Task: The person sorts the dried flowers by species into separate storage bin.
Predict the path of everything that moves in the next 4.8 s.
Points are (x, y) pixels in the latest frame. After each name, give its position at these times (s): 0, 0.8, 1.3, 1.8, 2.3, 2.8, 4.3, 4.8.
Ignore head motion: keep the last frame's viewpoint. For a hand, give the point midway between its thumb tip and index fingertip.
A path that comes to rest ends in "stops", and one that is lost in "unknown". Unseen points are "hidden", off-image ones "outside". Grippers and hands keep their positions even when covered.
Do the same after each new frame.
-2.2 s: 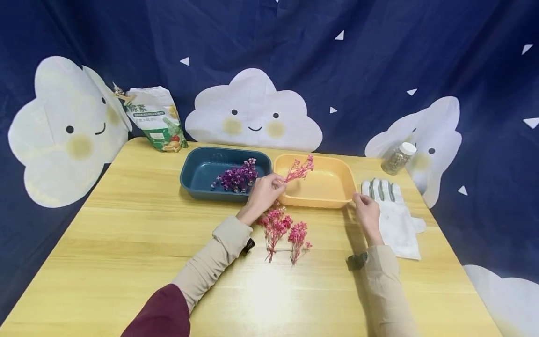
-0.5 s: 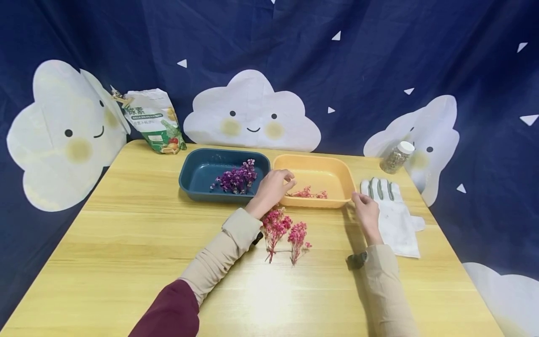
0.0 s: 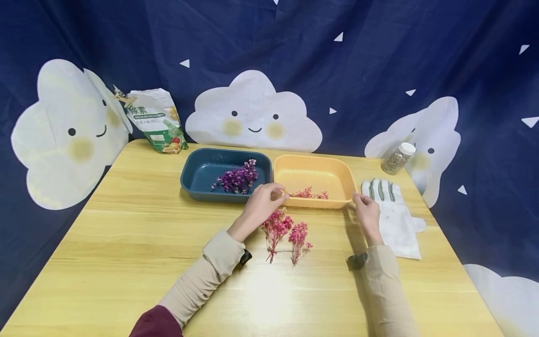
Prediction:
large pink dried flower bunch: (276, 227) (276, 227) (276, 227) (276, 227) (273, 227) (277, 223) (291, 168) (310, 165)
left hand: (286, 193) (272, 231) (272, 250) (268, 253) (262, 256) (265, 251) (281, 192) (294, 182)

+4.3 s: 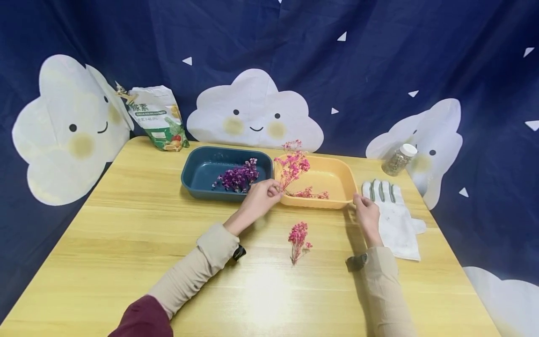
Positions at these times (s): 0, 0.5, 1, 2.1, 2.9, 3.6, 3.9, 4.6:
large pink dried flower bunch: (292, 168) (311, 165) (309, 185) (305, 184) stops
compact pink dried flower sprig: (298, 240) (298, 240) (298, 240) (298, 240) (298, 240) (298, 238) (298, 233) (309, 233)
left hand: (282, 192) (295, 181) (294, 183) (295, 186) (292, 231) (293, 254) (290, 252) (295, 249)

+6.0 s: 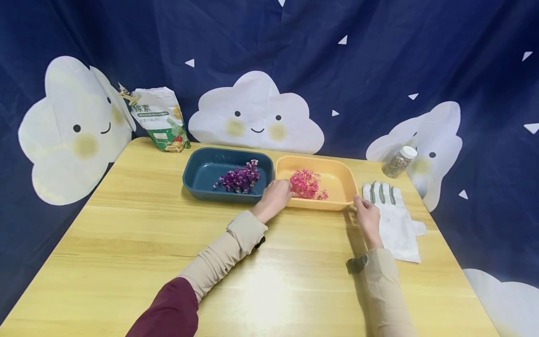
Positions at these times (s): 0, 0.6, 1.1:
left hand: (291, 194) (294, 195) (274, 207)

